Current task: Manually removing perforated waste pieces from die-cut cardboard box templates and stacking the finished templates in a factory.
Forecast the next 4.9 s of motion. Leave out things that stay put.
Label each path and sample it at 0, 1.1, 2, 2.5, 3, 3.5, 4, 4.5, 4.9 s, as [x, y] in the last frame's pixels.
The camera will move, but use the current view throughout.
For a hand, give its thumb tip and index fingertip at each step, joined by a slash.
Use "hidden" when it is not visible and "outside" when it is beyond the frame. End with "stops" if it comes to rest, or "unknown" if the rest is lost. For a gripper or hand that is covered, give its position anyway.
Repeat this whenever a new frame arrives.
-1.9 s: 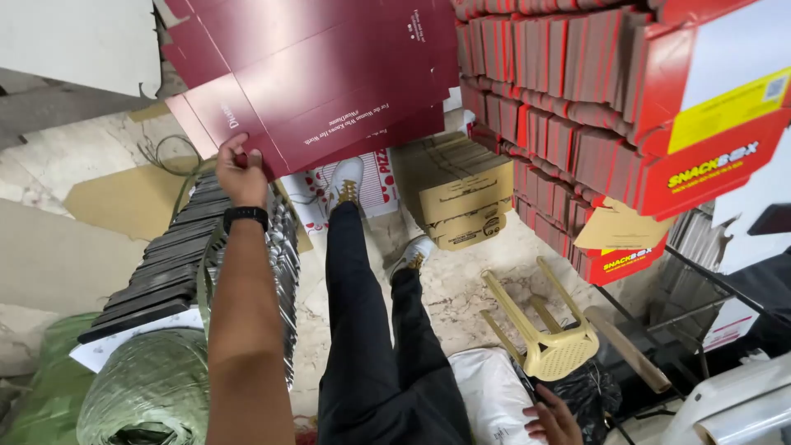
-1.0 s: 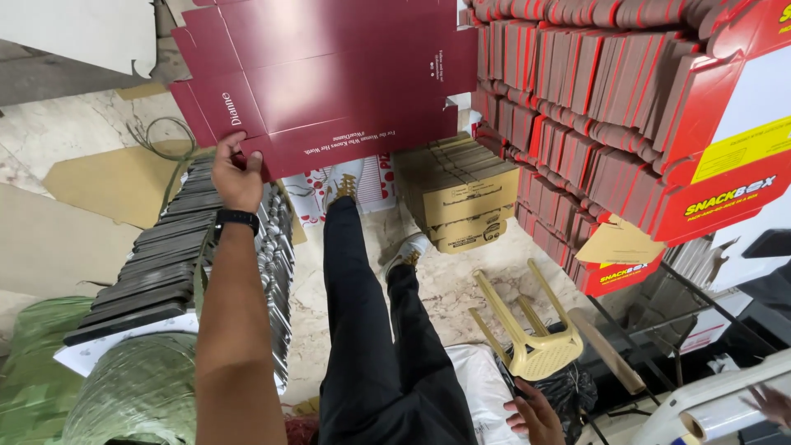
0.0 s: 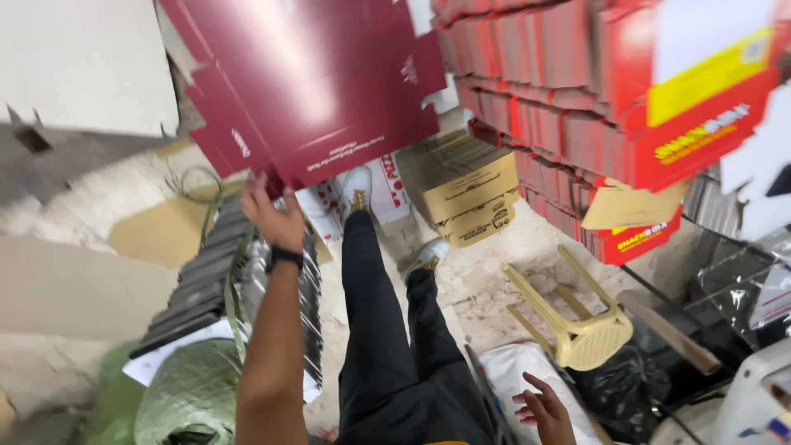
right hand: [528, 392]/[525, 376] outside outside outside outside outside outside outside outside

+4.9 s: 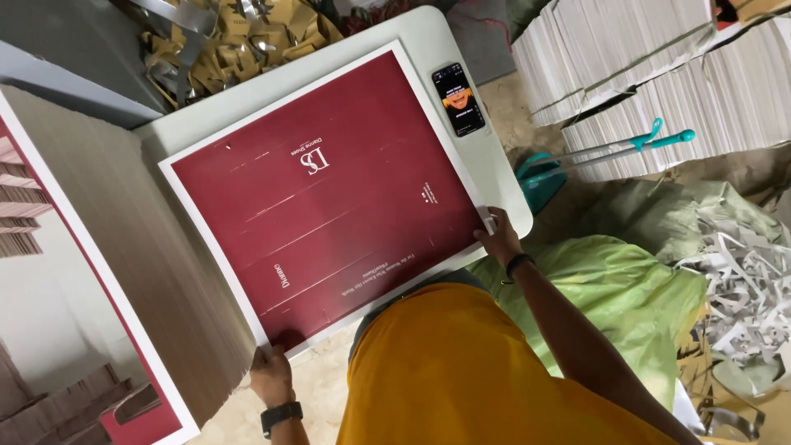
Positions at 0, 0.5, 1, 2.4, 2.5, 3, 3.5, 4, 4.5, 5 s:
bunch of white-bordered maroon printed sheets: [329, 198] [333, 199] [337, 198] [335, 206] [335, 205] [336, 205] [339, 206] stops
left hand: [273, 351]/[282, 354] [278, 334]/[265, 350] [290, 338]/[281, 352] [286, 352]/[279, 355] [288, 351]/[274, 355] [273, 351]/[265, 350] [285, 354]/[288, 332] [296, 344]/[294, 343] [297, 349]/[289, 346] [303, 333]/[295, 340]

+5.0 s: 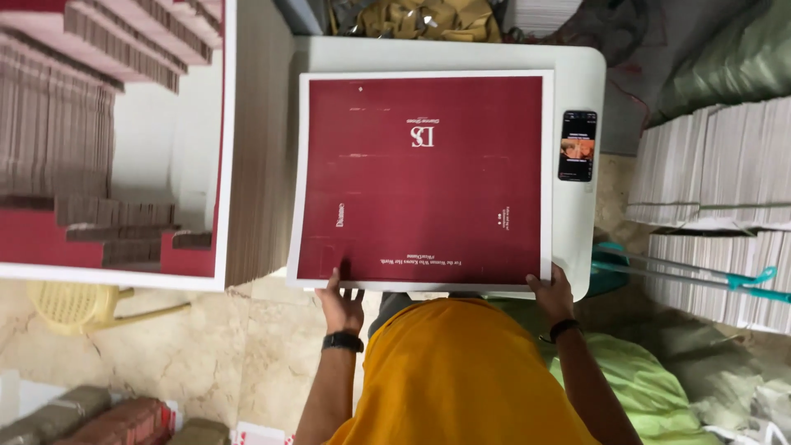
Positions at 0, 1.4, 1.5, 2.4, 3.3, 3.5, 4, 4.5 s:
bunch of white-bordered maroon printed sheets: [424, 179] [416, 178] [417, 177] [418, 180] [406, 185] [408, 200] [412, 197] [415, 203]
left hand: [337, 261]/[324, 265] [335, 272]/[313, 287] [338, 274]/[312, 289] [341, 275]/[326, 275] [332, 279]/[329, 277] [346, 300]/[340, 297] [390, 294]/[387, 304] [426, 290]/[411, 297]
right hand: [525, 271]/[546, 259] [523, 273]/[541, 261] [524, 274]/[541, 262] [539, 261]/[557, 255] [505, 270]/[516, 261] [526, 278]/[535, 269] [541, 275]/[568, 263] [452, 299]/[427, 243]

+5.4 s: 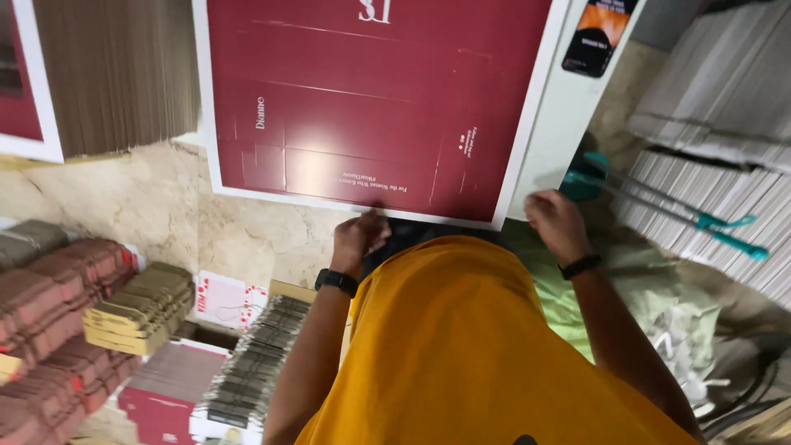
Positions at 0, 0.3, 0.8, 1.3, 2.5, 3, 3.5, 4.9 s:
bunch of white-bordered maroon printed sheets: [368, 72] [370, 64] [378, 58] [377, 62] [371, 57] [364, 58] stops
left hand: [374, 210]/[377, 218] [448, 204]/[450, 168] [459, 211]/[495, 133] [461, 216]/[494, 132] [458, 211]/[488, 127] [463, 201]/[484, 128] [462, 201]/[487, 127] [484, 118]/[449, 13]
right hand: [523, 202]/[527, 197] [508, 207]/[500, 213] [520, 214]/[483, 211] [513, 222]/[487, 224] [495, 215]/[493, 221] [486, 188]/[492, 203] [473, 211]/[483, 201] [501, 97]/[506, 124]

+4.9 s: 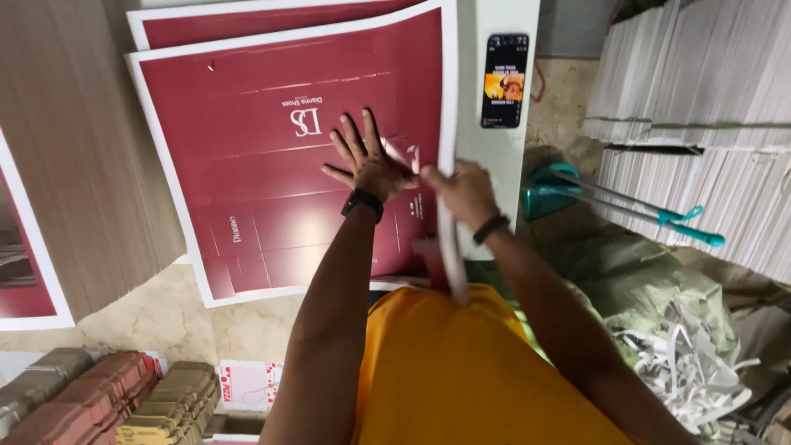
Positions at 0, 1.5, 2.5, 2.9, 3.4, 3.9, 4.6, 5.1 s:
bunch of white-bordered maroon printed sheets: [303, 161] [276, 168] [335, 164] [324, 167] [318, 169] [291, 186] [245, 149] [315, 171]
left hand: [420, 184]/[365, 111] [415, 181]/[356, 110] [195, 146]/[177, 152] [184, 148]/[176, 151] [183, 156]/[170, 158] [98, 179]/[122, 185] [131, 167]/[160, 186] [196, 145]/[199, 161]
right hand: [426, 167]/[440, 185] [328, 232]/[335, 196] [452, 159]/[468, 155] [435, 157]/[470, 150] [427, 156]/[460, 146] [387, 140]/[385, 128] [238, 132]/[268, 147] [240, 141]/[258, 156]

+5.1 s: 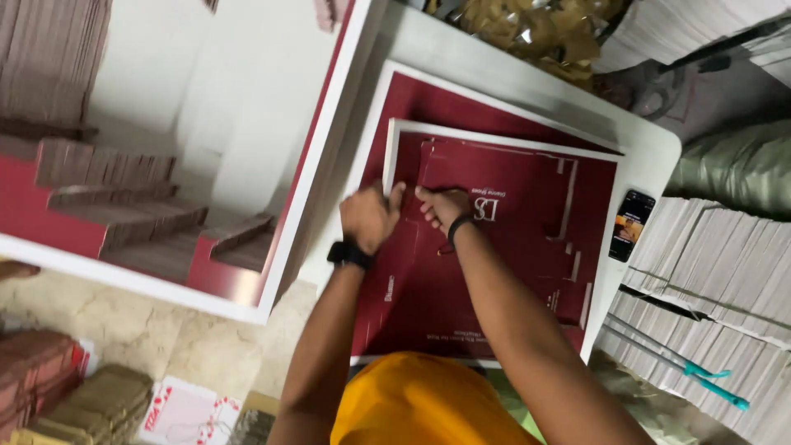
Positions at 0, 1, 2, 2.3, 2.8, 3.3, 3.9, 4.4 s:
bunch of white-bordered maroon printed sheets: [488, 245] [485, 239] [472, 246] [477, 239] [486, 239] [489, 249] [489, 253] [483, 241]
left hand: [403, 186]/[382, 196] [368, 288]/[349, 281] [365, 285]/[334, 272] [371, 295]/[358, 295] [362, 323]/[346, 326] [397, 334]/[379, 320] [391, 341]/[371, 347] [348, 344]/[347, 328]
right hand: [417, 191]/[422, 208] [433, 226]/[433, 244] [369, 301]/[379, 313] [384, 297]/[386, 308] [371, 297]/[383, 296] [387, 352]/[413, 357] [384, 345]/[409, 349] [390, 331]/[408, 347]

